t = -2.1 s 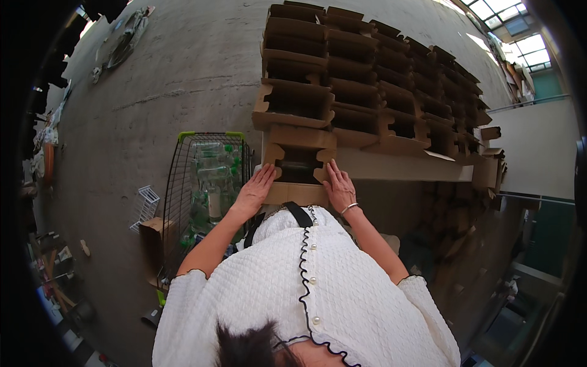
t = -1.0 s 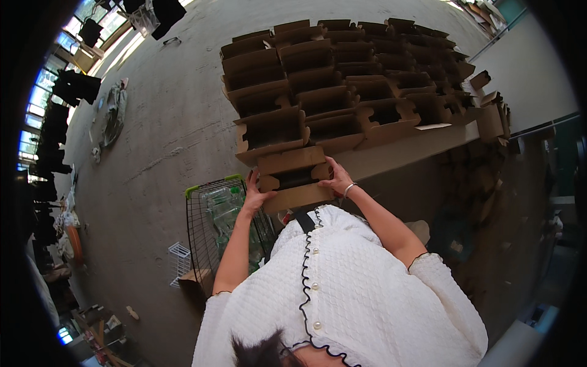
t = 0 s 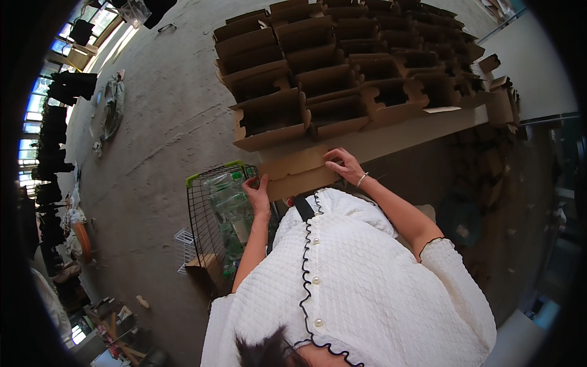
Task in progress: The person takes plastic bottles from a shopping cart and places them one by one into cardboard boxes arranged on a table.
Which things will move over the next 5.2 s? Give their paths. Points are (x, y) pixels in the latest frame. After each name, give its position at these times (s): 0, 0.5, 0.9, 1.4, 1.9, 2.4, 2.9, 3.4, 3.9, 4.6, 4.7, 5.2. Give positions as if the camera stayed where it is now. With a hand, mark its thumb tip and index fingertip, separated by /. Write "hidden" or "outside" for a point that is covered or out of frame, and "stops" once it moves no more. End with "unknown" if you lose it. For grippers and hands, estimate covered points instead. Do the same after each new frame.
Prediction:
brown cardboard box: (297, 172) (295, 173) (290, 173) (299, 182) (397, 176) (447, 190) (475, 159) (500, 129) (509, 72) (483, 64) (482, 64) (478, 94)
left hand: (263, 175)/(257, 177) (262, 177)/(262, 172) (256, 177)/(266, 174) (261, 178)/(275, 176) (382, 147)/(381, 154) (460, 149)/(442, 141) (486, 117)/(466, 114) (498, 100)/(480, 94) (500, 66)/(490, 61) (492, 102)/(485, 99) (491, 99)/(485, 96) (493, 94)/(487, 91)
right hand: (328, 166)/(329, 156) (326, 150)/(323, 153) (318, 157)/(317, 160) (330, 172)/(327, 159) (445, 179)/(419, 171) (486, 208)/(467, 193) (512, 163)/(491, 157) (527, 128)/(510, 128) (522, 85)/(511, 84) (477, 61)/(472, 65) (476, 61)/(472, 66) (481, 64)/(475, 69)

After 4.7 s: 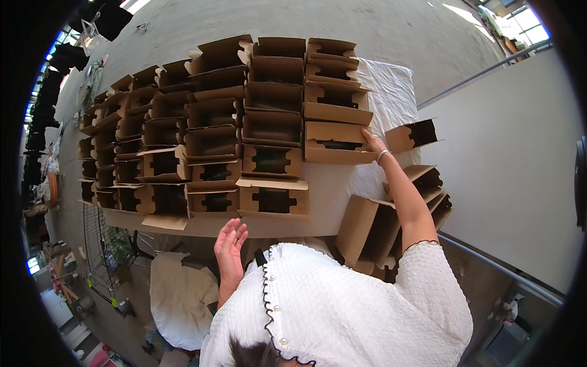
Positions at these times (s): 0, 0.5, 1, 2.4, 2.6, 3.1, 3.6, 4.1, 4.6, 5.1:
brown cardboard box: (339, 143) (271, 203) (271, 203) (271, 203) (271, 203) (271, 203) hidden hidden hidden hidden
brown cardboard box: (367, 232) (367, 232) (368, 231) (184, 284) (197, 299) (160, 286) (152, 271) (146, 243) (128, 230) (104, 215)
left hand: (233, 232)/(234, 221) (242, 226)/(245, 214) (231, 221)/(237, 211) (182, 316)/(187, 316) (205, 329)/(206, 326) (161, 313)/(160, 311) (141, 292)/(141, 289) (150, 293)/(148, 290) (142, 265)/(143, 261) (108, 246)/(107, 244)
right hand: (364, 129)/(359, 135) (374, 135)/(367, 141) (371, 235)/(380, 227) (208, 298)/(190, 311) (219, 313)/(203, 323) (176, 262)/(162, 245) (174, 241)/(182, 239) (156, 239)/(166, 237) (143, 234)/(147, 235) (112, 222)/(114, 223)

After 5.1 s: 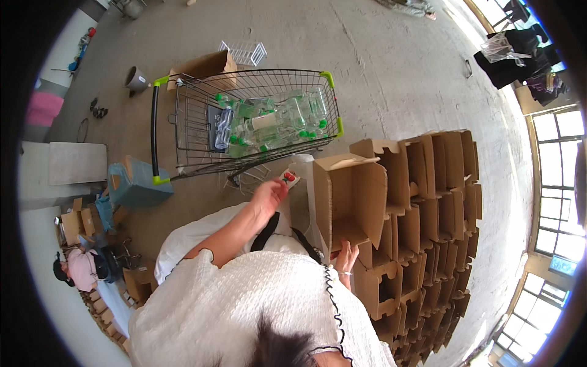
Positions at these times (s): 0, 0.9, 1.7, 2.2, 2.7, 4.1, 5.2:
brown cardboard box: (347, 204) (348, 222) (347, 212) (339, 201) (335, 193) (337, 194) (332, 191)
clear plastic bottle with green cap: (272, 134) (270, 144) (268, 129) (338, 186) (343, 214) (338, 198) (338, 198)
left hand: (277, 184)/(279, 179) (258, 143)/(261, 149) (257, 124)/(267, 122) (316, 179)/(351, 199) (335, 197)/(344, 197) (325, 223)/(330, 215) (310, 199)/(310, 199)
right hand: (345, 239)/(343, 239) (343, 246)/(339, 250) (341, 245)/(341, 245) (335, 228)/(333, 230) (332, 224)/(329, 229) (332, 224)/(330, 228) (338, 225)/(335, 229)

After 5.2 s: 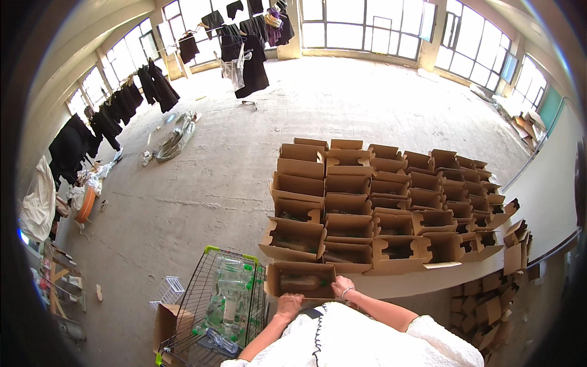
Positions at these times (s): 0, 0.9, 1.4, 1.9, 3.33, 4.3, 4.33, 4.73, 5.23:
left hand: (301, 300)/(301, 301) (280, 298)/(257, 286) (266, 287)/(268, 291) (276, 288)/(272, 282) (285, 296)/(280, 286) (279, 278)/(276, 275) (278, 279)/(276, 276) (280, 280)/(280, 274) (267, 276)/(274, 276)
right hand: (332, 284)/(337, 286) (330, 284)/(340, 288) (341, 283)/(347, 285) (333, 273)/(339, 274) (336, 271)/(335, 275) (331, 279)/(327, 278) (330, 280)/(327, 279) (332, 278)/(329, 278) (320, 285)/(325, 285)

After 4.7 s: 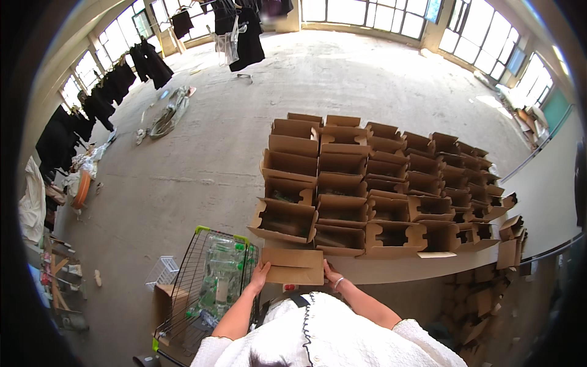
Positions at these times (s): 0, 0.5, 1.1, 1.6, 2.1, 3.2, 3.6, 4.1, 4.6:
brown cardboard box: (293, 266) (282, 265) (282, 268) (327, 286) (412, 296) (498, 271) (515, 243) (499, 227) (492, 226)
left hand: (269, 262)/(269, 256) (256, 258)/(264, 257) (252, 260)/(261, 259) (297, 284)/(303, 281) (399, 263)/(403, 273) (496, 239)/(495, 252) (504, 217)/(503, 227) (483, 215)/(485, 219) (491, 215)/(482, 217)
right hand: (323, 260)/(320, 259) (310, 268)/(315, 267) (306, 274)/(312, 267) (354, 289)/(343, 288) (439, 317)/(424, 302) (504, 294)/(495, 289) (525, 255)/(515, 251) (516, 226)/(502, 223) (495, 219)/(486, 223)

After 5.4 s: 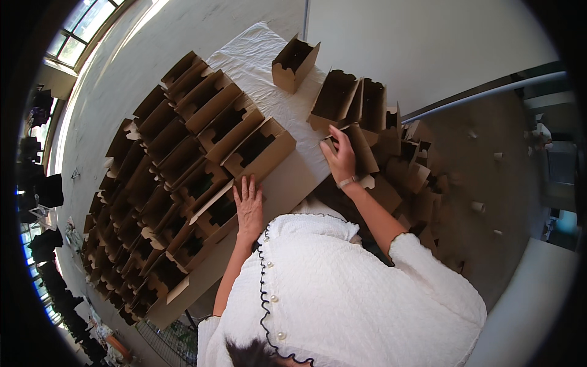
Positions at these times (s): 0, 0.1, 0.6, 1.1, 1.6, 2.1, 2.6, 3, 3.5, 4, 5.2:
brown cardboard box: (354, 151) (354, 151) (347, 156) (226, 213) (235, 297) (234, 339) (220, 339) (200, 337) (175, 331) (160, 321) (166, 296)
left hand: (257, 202)/(258, 186) (258, 200)/(259, 184) (262, 204)/(262, 187) (199, 297)/(180, 266) (247, 322)/(243, 323) (251, 349)/(250, 346) (234, 360)/(233, 357) (203, 359)/(204, 358) (182, 340)/(182, 339) (158, 340)/(157, 335) (162, 313)/(167, 312)
right hand: (320, 145)/(330, 128) (333, 167)/(348, 146) (345, 181)/(344, 170) (266, 220)/(238, 231) (253, 289)/(247, 302) (227, 343)/(218, 342) (213, 323)/(185, 317) (190, 320)/(188, 314) (164, 319)/(164, 315) (166, 314)/(167, 312) (168, 310)/(165, 306)

